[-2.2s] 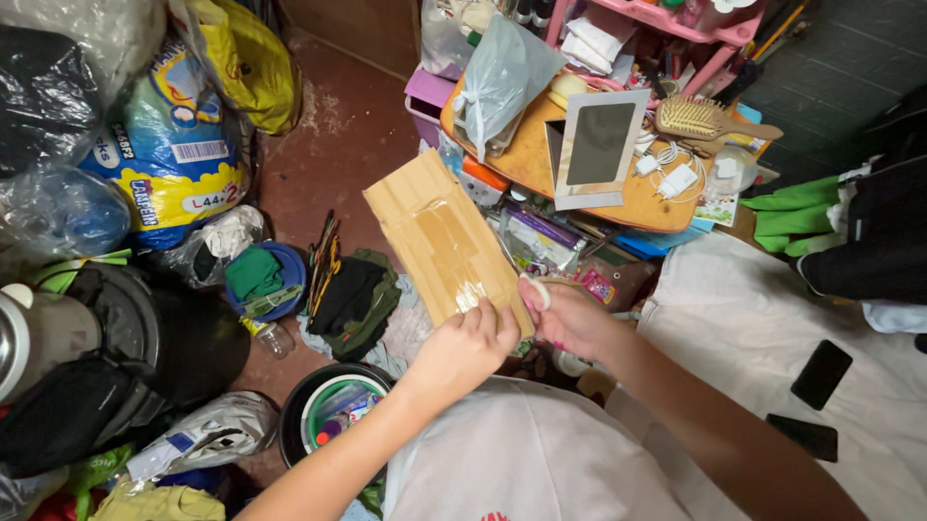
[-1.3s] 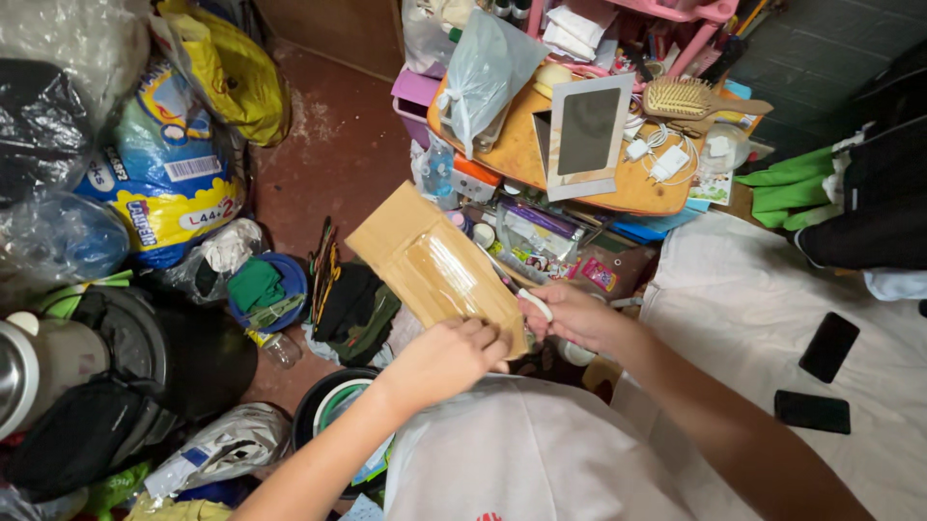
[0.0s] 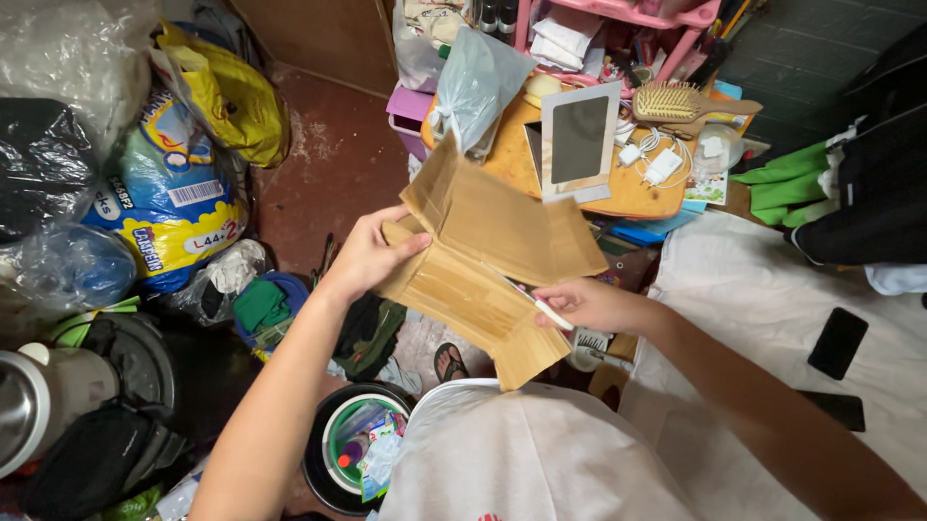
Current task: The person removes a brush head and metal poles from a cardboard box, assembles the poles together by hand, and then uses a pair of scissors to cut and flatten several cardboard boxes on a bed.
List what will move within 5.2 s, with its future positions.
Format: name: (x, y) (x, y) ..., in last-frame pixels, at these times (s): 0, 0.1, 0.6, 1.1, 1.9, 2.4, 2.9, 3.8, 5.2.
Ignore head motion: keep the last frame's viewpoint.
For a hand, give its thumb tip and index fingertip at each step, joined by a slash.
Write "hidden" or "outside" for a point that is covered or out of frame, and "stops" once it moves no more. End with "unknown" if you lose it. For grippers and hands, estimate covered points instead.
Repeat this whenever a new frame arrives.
brown cardboard box: (485, 268) (479, 277) (463, 287) (455, 279) (471, 296) (480, 302) (478, 316) (473, 215) (504, 223)
pink and white scissors: (536, 302) (538, 303) (545, 295) (542, 292) (532, 294) (531, 292) (528, 231) (631, 101) (662, 135)
left hand: (427, 241)/(427, 218) (427, 238)/(416, 201) (420, 255)/(445, 220) (421, 268)/(444, 226) (431, 290)/(452, 236) (444, 295)/(459, 235) (446, 290)/(452, 223) (335, 293)/(304, 211) (426, 241)/(441, 205)
right hand: (540, 323)/(527, 309) (538, 325)/(530, 316) (550, 317)/(546, 304) (550, 317)/(541, 296) (540, 317)/(532, 295) (541, 312)/(533, 294) (523, 266)/(532, 208) (612, 145)/(621, 112) (660, 162)/(680, 134)

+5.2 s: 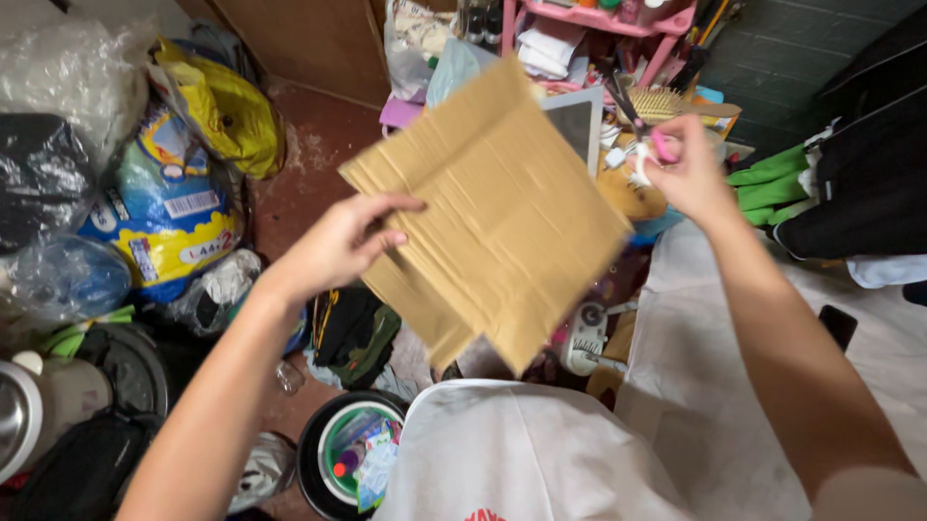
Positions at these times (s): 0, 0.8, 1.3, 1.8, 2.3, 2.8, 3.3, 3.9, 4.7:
brown cardboard box: (485, 217) (424, 188) (419, 195) (419, 187) (428, 186) (431, 188) (444, 196) (451, 190) (460, 191)
pink and white scissors: (640, 133) (552, 286) (543, 282) (541, 277) (540, 266) (551, 272) (552, 274) (545, 271) (545, 263)
left hand: (410, 236)/(425, 201) (365, 233)/(355, 167) (369, 247)/(362, 182) (372, 248)/(363, 179) (376, 252)/(362, 179) (389, 257)/(377, 189) (402, 259)/(392, 190) (413, 260)/(402, 188) (424, 258)/(409, 183)
right hand: (639, 159)/(657, 133) (564, 305)/(548, 285) (548, 298)/(542, 283) (548, 300)/(549, 285) (547, 303)/(562, 265) (563, 292)/(544, 277) (564, 296)/(551, 281) (558, 299)/(557, 271) (550, 272)/(563, 250)

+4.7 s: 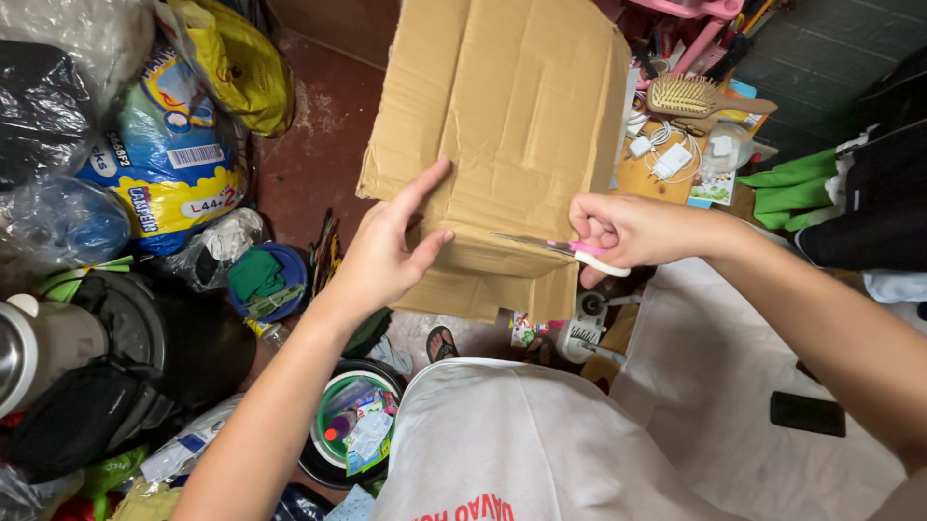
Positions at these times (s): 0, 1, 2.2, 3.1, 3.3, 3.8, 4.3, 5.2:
brown cardboard box: (495, 166) (513, 204) (517, 233) (489, 323) (483, 319) (403, 336) (427, 313) (536, 298)
pink and white scissors: (571, 250) (560, 281) (541, 281) (560, 238) (574, 259) (647, 322) (733, 410) (698, 435)
square cardboard panel: hidden hidden hidden (466, 226) (466, 232) (556, 305) (662, 369) (706, 375)
left hand: (450, 234)/(444, 152) (472, 264)/(470, 186) (464, 282)/(486, 206) (430, 312)/(436, 246) (418, 307)/(414, 233) (345, 337)/(342, 320) (364, 331)/(358, 328) (507, 343)/(509, 324)
right hand: (576, 260)/(591, 238) (561, 286)/(570, 270) (547, 309)/(548, 271) (548, 251)/(549, 245) (548, 264)/(539, 250) (625, 321)/(606, 310) (708, 394)/(701, 385) (689, 433)/(697, 430)

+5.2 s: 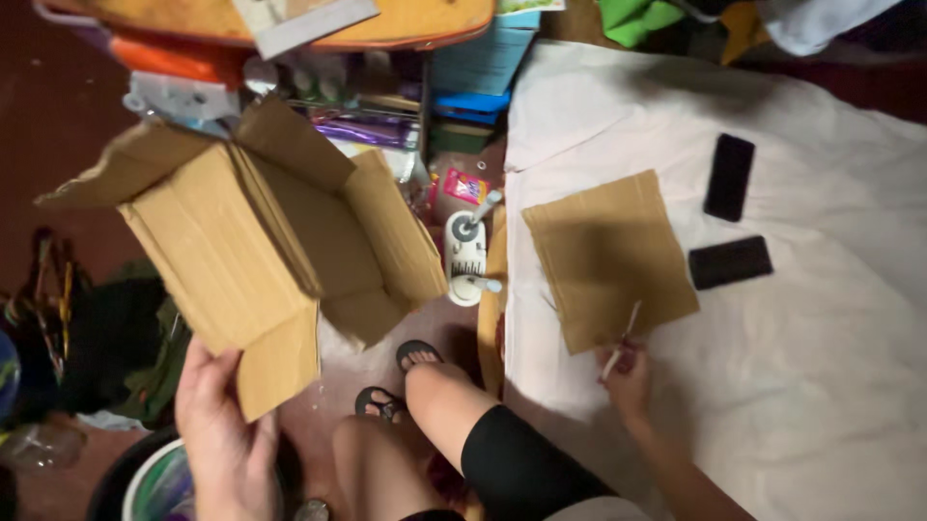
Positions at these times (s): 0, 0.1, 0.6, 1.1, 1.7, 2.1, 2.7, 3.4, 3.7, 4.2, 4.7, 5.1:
brown cardboard box: (268, 246) (254, 266) (513, 387) (683, 250) (613, 239) (616, 250) (620, 257) (618, 260) (619, 261) stops
pink and white scissors: (621, 343) (603, 338) (621, 387) (752, 390) (661, 362) (654, 359) (630, 353) (629, 353) (622, 348) (617, 338) stops
square cardboard panel: (610, 260) (678, 305) stops
left hand: (231, 354)/(229, 315) (260, 366)/(251, 325) (541, 447)/(512, 389) (649, 329)/(648, 292) (546, 345)/(546, 339) (557, 362)/(548, 344) (567, 369)/(550, 343) (571, 373)/(554, 348) (574, 373)/(558, 348) (579, 375)/(565, 351) (564, 349)/(558, 340) (564, 356)/(559, 347)
right hand: (610, 346)/(618, 336) (583, 339)/(588, 327) (619, 415)/(608, 373) (754, 422)/(725, 372) (683, 392)/(656, 380) (654, 375)/(657, 376) (640, 372)/(644, 359) (640, 370)/(638, 364) (634, 361)/(630, 354) (634, 357)/(625, 345) (634, 354)/(628, 343) (622, 352)/(626, 345)

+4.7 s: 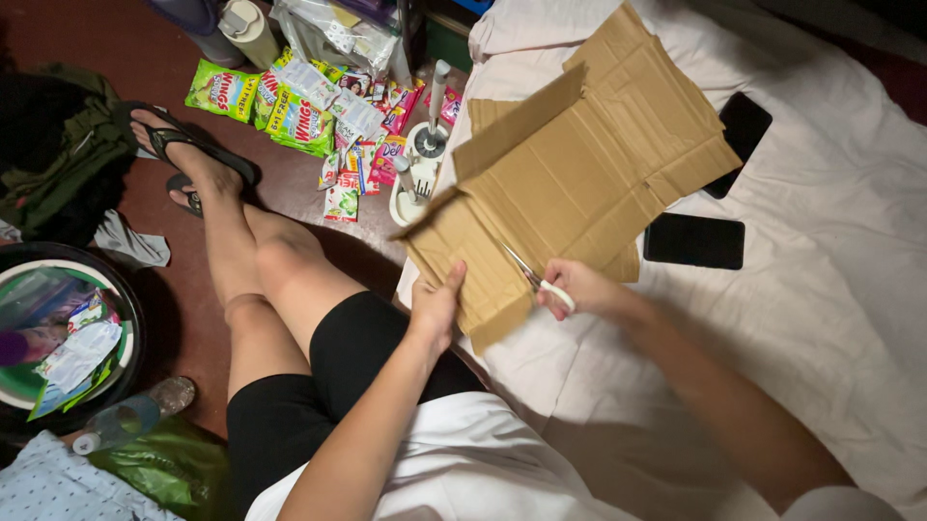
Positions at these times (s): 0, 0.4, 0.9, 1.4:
pink and white scissors: (536, 279) (526, 273) (515, 267) (505, 256)
left hand: (460, 262)/(462, 256) (460, 274)/(463, 268) (463, 279)/(468, 275) (470, 287)/(474, 281)
right hand: (544, 299)/(543, 288) (529, 290)/(538, 286) (514, 285)/(523, 275) (500, 271)/(515, 265)

